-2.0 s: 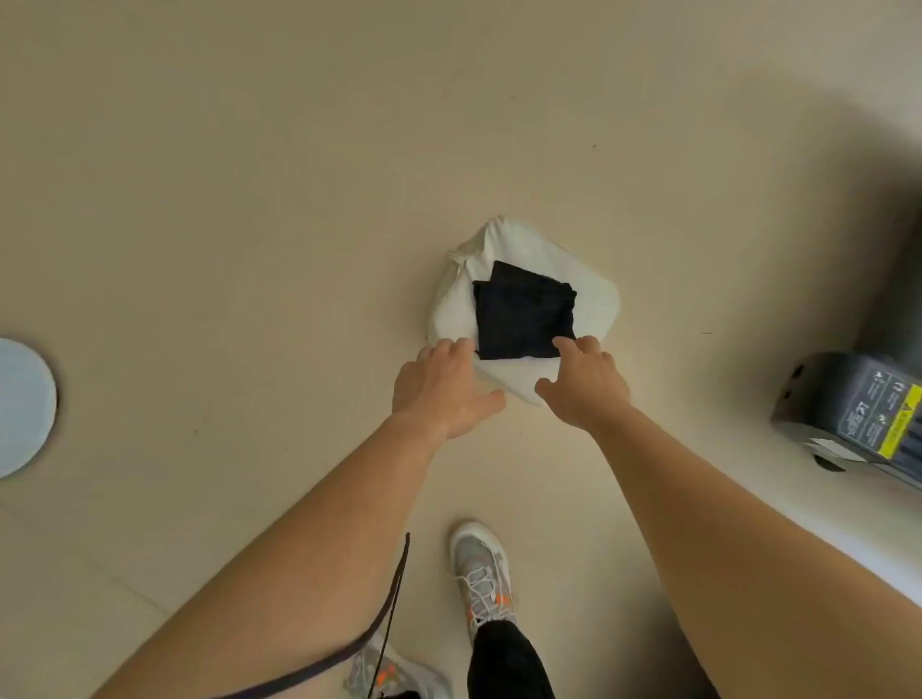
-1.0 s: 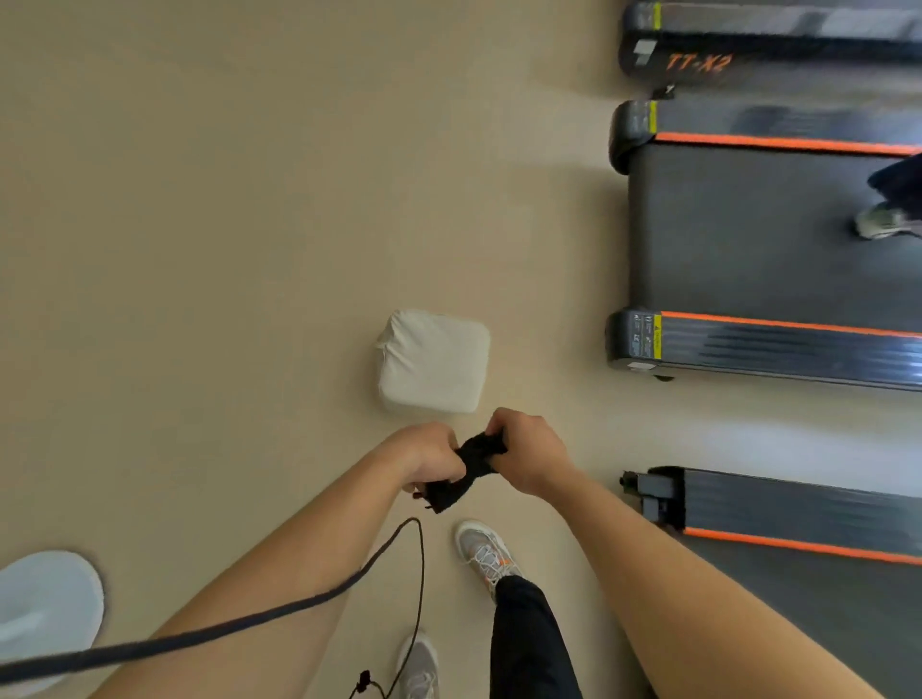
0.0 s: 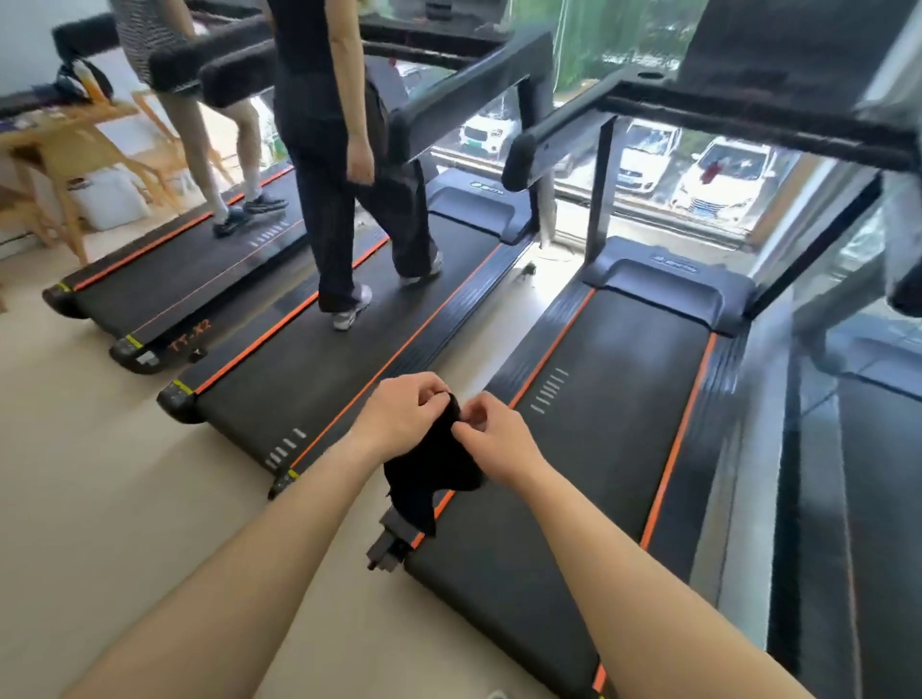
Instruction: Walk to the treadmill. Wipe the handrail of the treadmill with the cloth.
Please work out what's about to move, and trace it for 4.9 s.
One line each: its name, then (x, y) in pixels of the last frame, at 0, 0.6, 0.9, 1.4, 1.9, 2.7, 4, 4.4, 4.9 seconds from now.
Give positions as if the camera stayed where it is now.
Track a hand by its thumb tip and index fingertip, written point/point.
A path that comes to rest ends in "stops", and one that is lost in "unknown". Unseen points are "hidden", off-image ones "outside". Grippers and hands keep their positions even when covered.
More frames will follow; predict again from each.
black cloth: (432, 464) (538, 346) (550, 296) (590, 188) (564, 111) (530, 152) (534, 146) (556, 120) (533, 143)
left hand: (442, 397)/(447, 402) (550, 284)/(550, 290) (548, 228)/(546, 237) (574, 165)/(564, 161) (532, 89)/(532, 84) (524, 132)/(523, 154) (528, 131)/(534, 153) (551, 111)/(563, 122) (512, 144)/(520, 145)
right hand: (457, 428)/(464, 420) (551, 317)/(568, 333) (571, 276)/(590, 299) (604, 174)/(611, 191) (601, 115)/(595, 110) (536, 125)/(535, 169) (543, 139)/(552, 153) (566, 119)/(574, 130) (535, 159)/(540, 174)

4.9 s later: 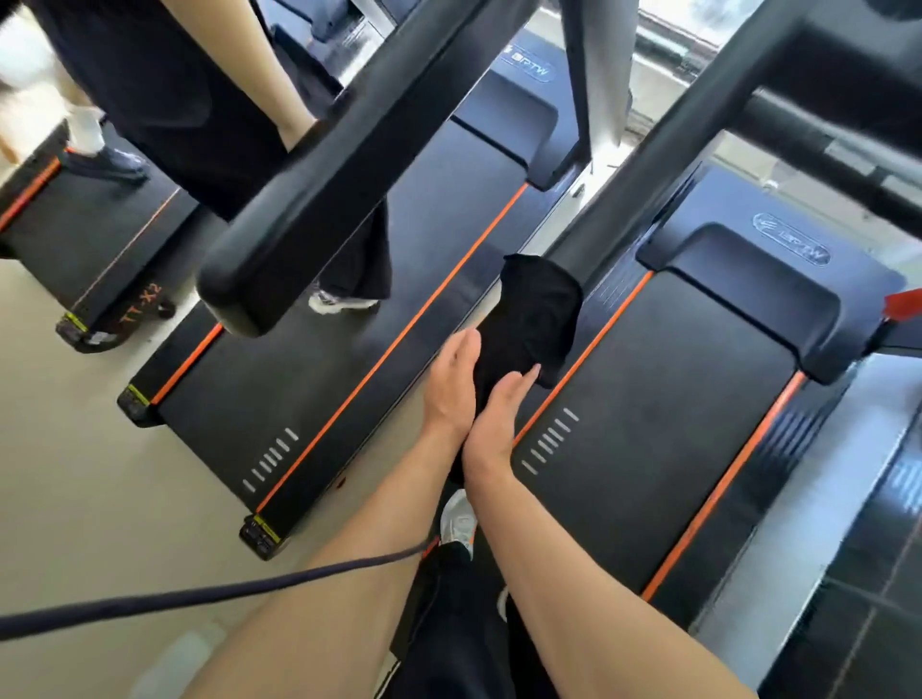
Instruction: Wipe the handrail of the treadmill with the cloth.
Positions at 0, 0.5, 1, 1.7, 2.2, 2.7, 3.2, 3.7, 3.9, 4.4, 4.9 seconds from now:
black cloth: (524, 324) (554, 271) (589, 245) (686, 115) (668, 155) (718, 98) outside outside outside (753, 57) (818, 113)
left hand: (473, 336)/(493, 332) (507, 278)/(511, 300) (571, 258)/(546, 271) (678, 93)/(673, 136) (644, 139)/(631, 174) (681, 107)/(677, 113) (729, 39)/(726, 66) outside outside (724, 83)/(700, 75) (825, 80)/(814, 80)
right hand: (518, 377)/(535, 366) (568, 270)/(608, 273) (598, 262)/(610, 263) (717, 108)/(711, 146) (662, 172)/(673, 200) (693, 128)/(718, 124) (760, 25)/outside outside outside (745, 99)/(777, 75) (858, 137)/(851, 138)

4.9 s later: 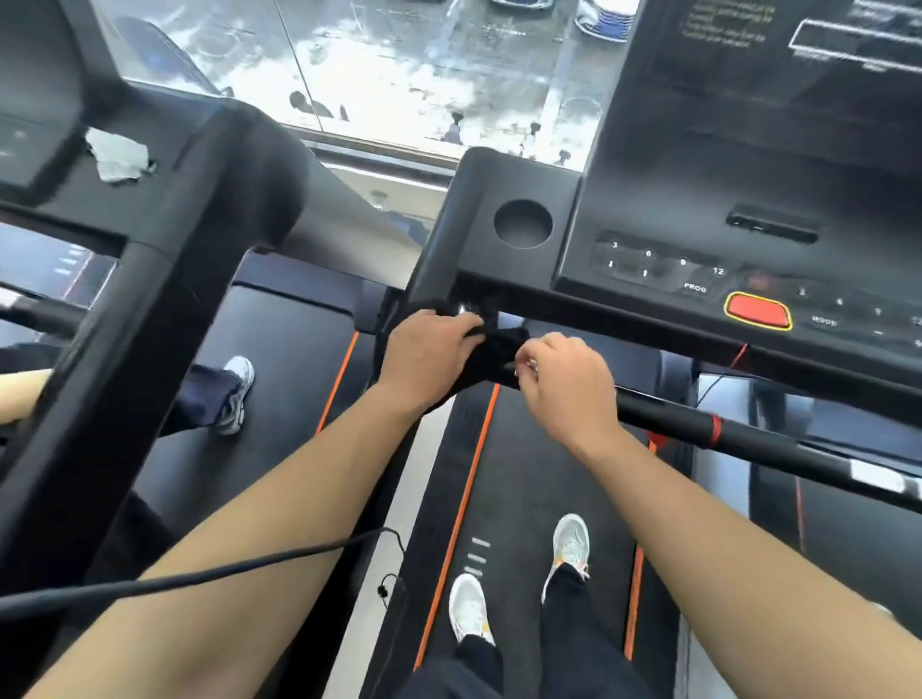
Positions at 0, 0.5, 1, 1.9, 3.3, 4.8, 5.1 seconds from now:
black cloth: (490, 355) (486, 376) (485, 376) hidden (643, 414) (464, 376) (498, 369)
left hand: (479, 334)/(476, 325) (480, 370)/(491, 345) (473, 379)/(477, 342) (452, 379)/(465, 337) (620, 406)/(619, 400) (457, 360)/(473, 333) (500, 406)/(489, 382)
right hand: (528, 368)/(526, 365) (485, 404)/(501, 358) (482, 388)/(494, 348) (455, 384)/(478, 335) (635, 425)/(658, 401) (475, 371)/(484, 346) (515, 395)/(504, 344)

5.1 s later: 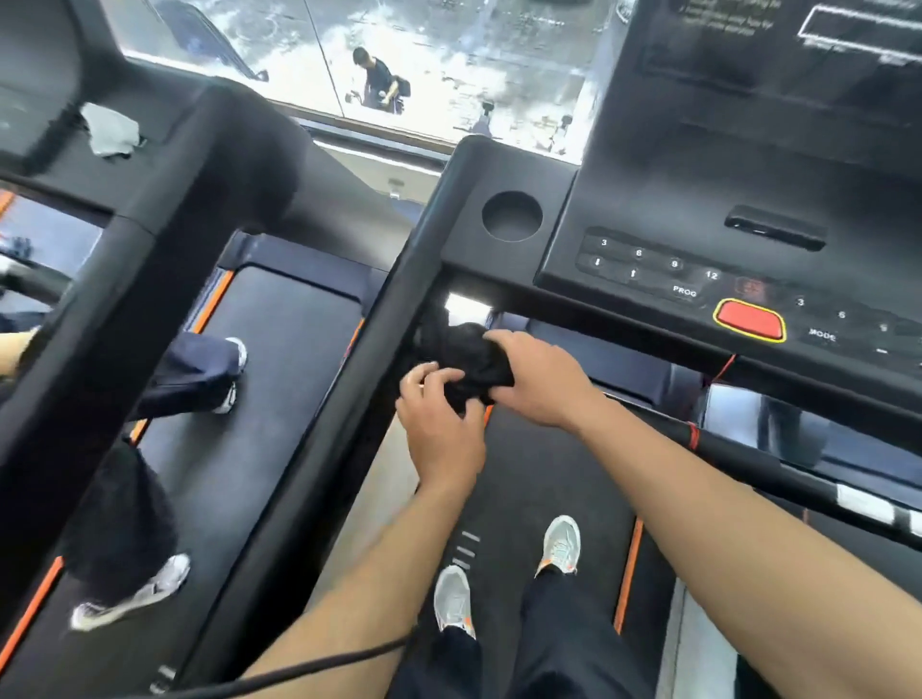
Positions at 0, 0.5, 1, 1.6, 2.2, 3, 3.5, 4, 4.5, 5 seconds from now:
black cloth: (473, 363) (447, 324) (492, 360) (642, 427) (898, 538) (865, 522) outside (794, 497) (837, 508) (718, 478)
left hand: (470, 401)/(462, 376) (419, 356)/(450, 329) (458, 361)/(486, 345) (632, 427)/(661, 426) (901, 460)/(864, 452) (906, 508)/(870, 508) outside (825, 488)/(804, 483) (838, 505)/(829, 486) (735, 452)/(723, 443)
right hand: (487, 390)/(483, 338) (438, 354)/(442, 328) (510, 384)/(516, 365) (658, 454)/(642, 429) outside outside/(883, 499) outside (874, 470)/(826, 481) (901, 482)/(853, 496) (764, 433)/(720, 446)

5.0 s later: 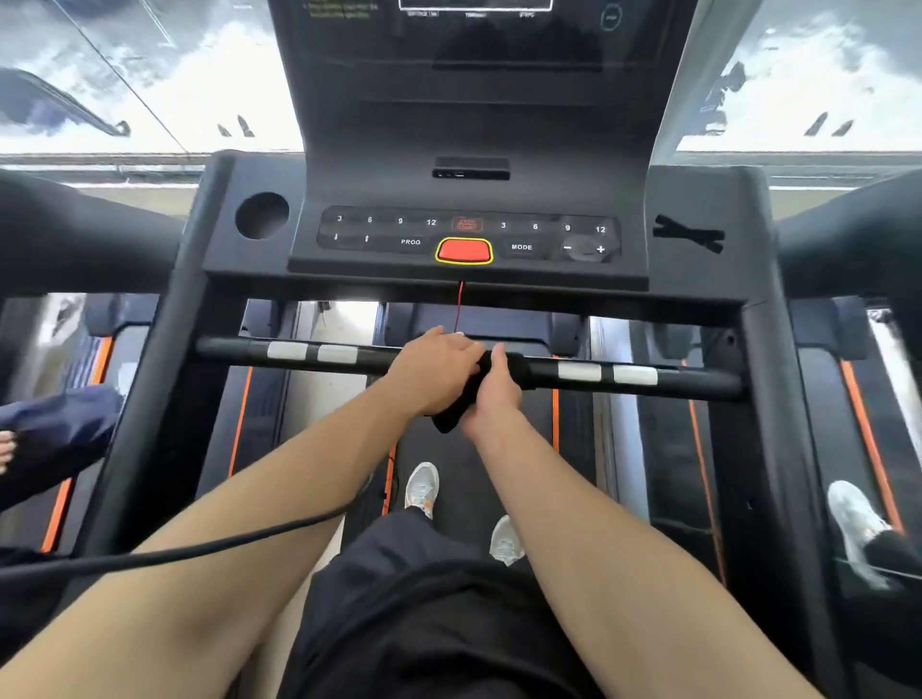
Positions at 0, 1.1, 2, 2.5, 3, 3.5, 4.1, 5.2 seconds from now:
black cloth: (473, 386) (442, 353) (545, 376) (718, 382) (705, 386) (690, 376) (678, 389) (702, 409)
left hand: (475, 361)/(475, 357) (458, 387)/(462, 389) (527, 345)/(527, 351) (711, 338)/(720, 325) (721, 376)/(684, 380) (705, 317)/(695, 314) (733, 362)/(703, 391) (718, 389)/(705, 377)
right hand: (490, 339)/(473, 360) (435, 352)/(454, 364) (561, 353)/(572, 368) (716, 412)/(709, 431) (709, 391)/(689, 375) (705, 406)/(728, 412) (682, 403)/(699, 400) (755, 413)/(691, 376)

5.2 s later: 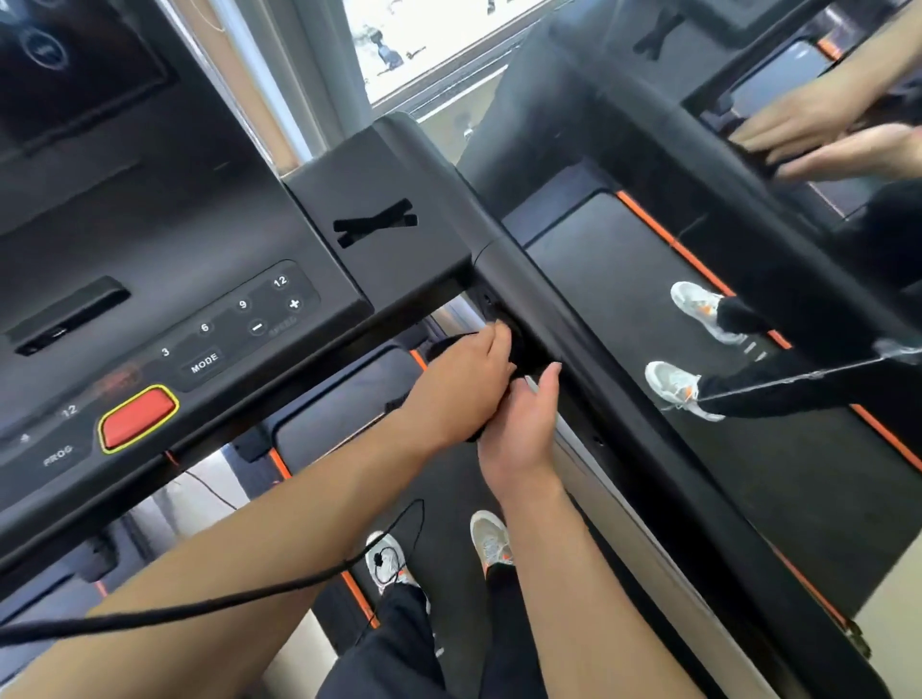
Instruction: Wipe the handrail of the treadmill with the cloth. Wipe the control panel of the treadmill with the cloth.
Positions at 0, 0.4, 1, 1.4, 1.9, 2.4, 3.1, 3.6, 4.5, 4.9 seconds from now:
black cloth: (507, 382) (482, 389) (142, 547) outside outside outside outside outside outside outside
left hand: (506, 355)/(494, 343) (492, 325)/(486, 350) (100, 527)/(62, 466) outside outside outside outside outside outside outside
right hand: (546, 361)/(479, 355) (514, 368)/(502, 343) (131, 528)/(79, 507) outside outside outside outside outside outside outside

